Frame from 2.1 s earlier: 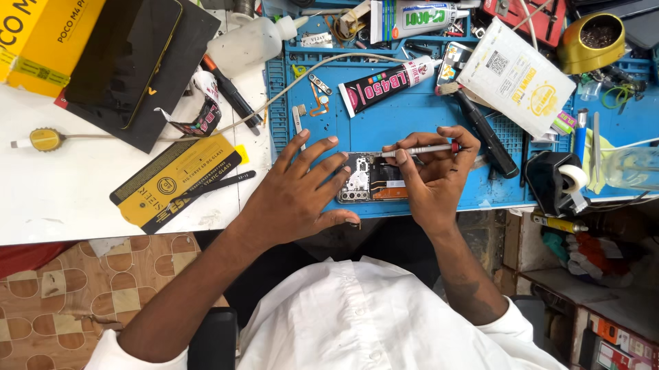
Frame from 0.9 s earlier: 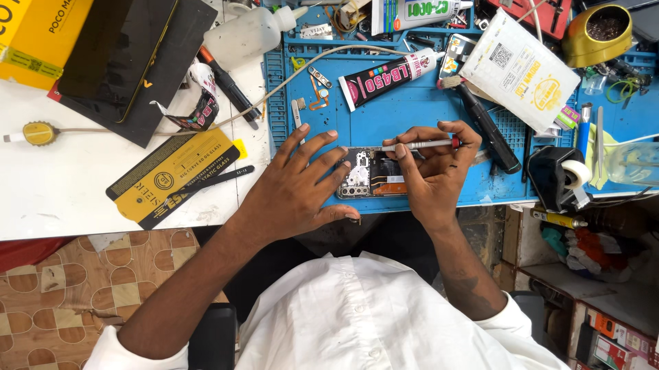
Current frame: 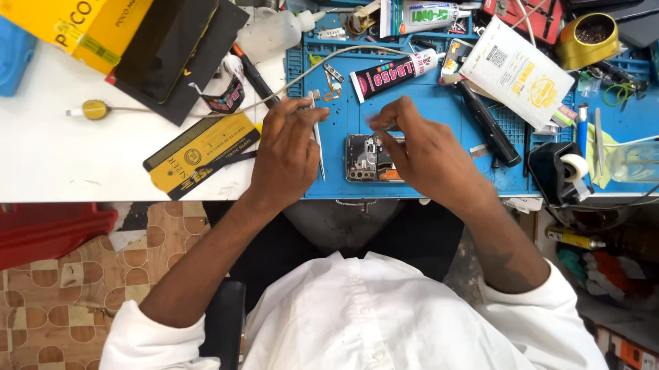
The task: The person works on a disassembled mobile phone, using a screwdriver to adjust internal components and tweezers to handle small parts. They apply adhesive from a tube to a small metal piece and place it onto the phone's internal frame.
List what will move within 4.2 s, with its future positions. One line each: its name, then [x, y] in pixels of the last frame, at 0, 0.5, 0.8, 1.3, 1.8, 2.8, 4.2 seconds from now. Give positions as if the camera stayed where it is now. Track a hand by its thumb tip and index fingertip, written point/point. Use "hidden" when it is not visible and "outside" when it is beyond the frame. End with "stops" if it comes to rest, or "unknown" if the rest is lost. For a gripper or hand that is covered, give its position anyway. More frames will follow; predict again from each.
silver precision screwdriver with red cap: [383, 123] [393, 131] [385, 131] [377, 138] [378, 98] [449, 126] [486, 159]
left hand: [307, 137]/[322, 110] [297, 152]/[313, 136] [308, 174]/[319, 150] [308, 175]/[320, 155] [305, 172]/[312, 151] [305, 168]/[314, 147] [292, 156]/[302, 140]
right hand: [377, 137]/[388, 117] [376, 133]/[396, 116] [369, 144]/[388, 115] [367, 143]/[376, 125] [363, 104]/[381, 69] [427, 134]/[469, 95] [467, 157]/[509, 145]

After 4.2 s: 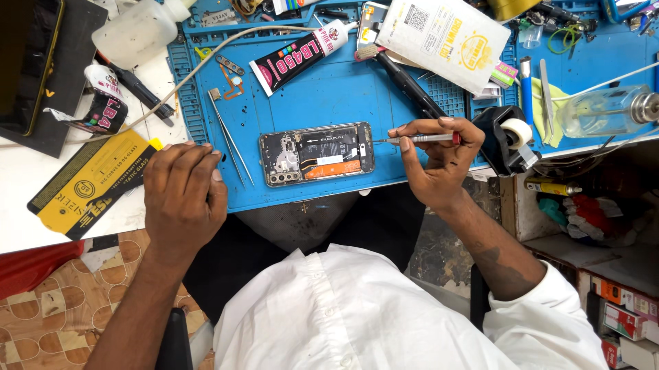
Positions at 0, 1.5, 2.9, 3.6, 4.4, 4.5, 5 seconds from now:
silver precision screwdriver with red cap: [422, 139] [386, 135] [228, 115] [333, 124] [425, 141] stops
left hand: [211, 172]/[215, 153] [209, 178]/[212, 158] [215, 189]/[207, 167] [212, 191]/[207, 168] [204, 177]/[206, 158] stops
right hand: [405, 139]/[441, 119] [372, 138]/[389, 116] [222, 124]/[219, 81] [314, 137]/[344, 85] [404, 146]/[445, 111] stops

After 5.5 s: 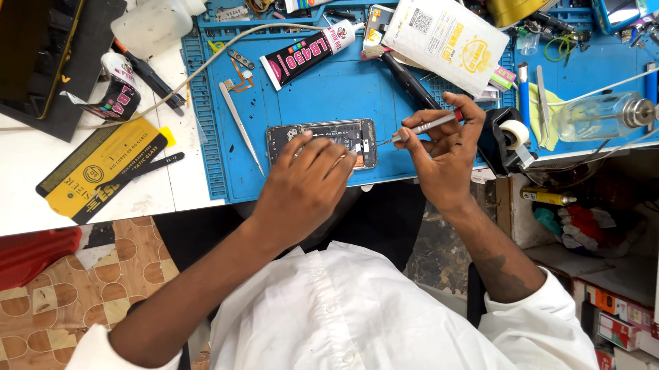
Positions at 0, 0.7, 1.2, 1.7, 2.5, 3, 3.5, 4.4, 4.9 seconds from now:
silver precision screwdriver with red cap: [424, 127] [423, 130] [421, 130] [419, 130] [441, 169] [444, 179] [456, 177] [452, 171] [436, 141]
left hand: [346, 176]/[350, 155] [358, 145]/[369, 131] [341, 153]/[351, 137] [324, 159]/[326, 144] [372, 175]/[369, 180] [372, 180]/[375, 179] [376, 189]/[378, 182] [374, 190]/[374, 176] [305, 177]/[301, 171]
right hand: [405, 131]/[445, 96] [401, 135]/[440, 100] [403, 132]/[441, 100] [400, 135]/[439, 102] [417, 174]/[474, 151] [416, 180]/[479, 165] [431, 179]/[501, 157] [423, 175]/[487, 150] [413, 146]/[461, 112]

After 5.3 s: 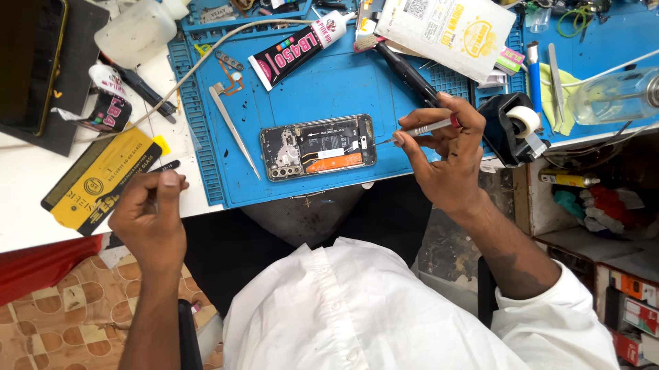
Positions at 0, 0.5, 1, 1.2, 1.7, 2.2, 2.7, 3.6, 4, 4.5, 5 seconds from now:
silver precision screwdriver with red cap: [423, 128] [420, 131] [401, 139] [400, 147] [396, 135] [395, 144] [398, 141] [409, 152] [404, 151] [403, 143] [397, 142]
yellow smartphone with black screen: [28, 64] [28, 64] [28, 64] [28, 64] [28, 64] [28, 64] [28, 64] [49, 42] outside outside outside
left hand: [174, 171]/[179, 177] [170, 165]/[179, 174] [174, 164]/[182, 173] [174, 164]/[181, 172] [184, 170]/[188, 172] [192, 184]/[196, 183] [195, 187]/[201, 186] [58, 93]/[17, 74] outside outside outside
right hand: [403, 133]/[443, 95] [398, 135]/[437, 98] [388, 155]/[405, 137] [387, 152]/[410, 140] [387, 136]/[412, 122] [380, 154]/[399, 125] [384, 147]/[405, 124] [395, 160]/[415, 139] [390, 160]/[409, 137] [391, 153]/[411, 127] [386, 153]/[401, 128]

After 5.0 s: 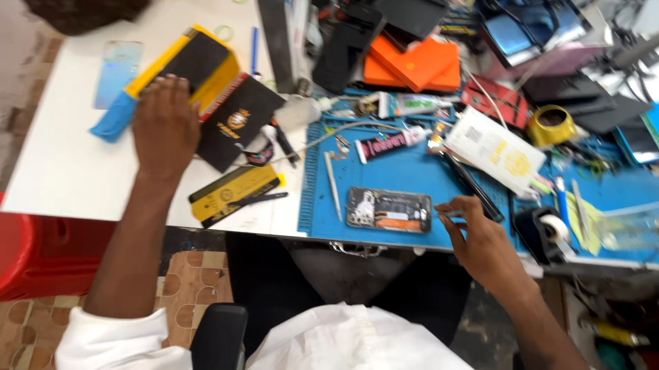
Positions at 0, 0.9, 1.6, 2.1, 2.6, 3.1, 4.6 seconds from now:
silver precision screwdriver with red cap: [451, 213] [452, 204] [461, 199] [468, 198] [473, 198] [470, 197] [462, 196]
yellow smartphone with black screen: [187, 68] [165, 81] stops
light blue phone back cover: [118, 73] [118, 73] [118, 73] [118, 73] [123, 80] [66, 76] [5, 94]
left hand: [195, 105]/[180, 84] [415, 267]/[420, 258] [259, 92]/[271, 76] [109, 112]/[125, 96] [146, 97]/[98, 89] [64, 72]/[48, 66] [19, 111]/[2, 101]
right hand: [441, 220]/[455, 203] [440, 209]/[459, 192] [448, 198]/[469, 185] [453, 189]/[474, 180] [447, 185]/[461, 178] [446, 180]/[463, 172] [443, 180]/[470, 166]

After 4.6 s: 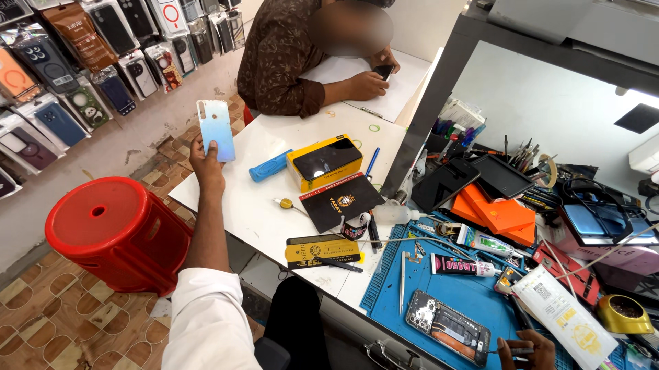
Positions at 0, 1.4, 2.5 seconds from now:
right hand: [500, 327]/[529, 324] [504, 339]/[528, 329] [511, 336]/[537, 317]

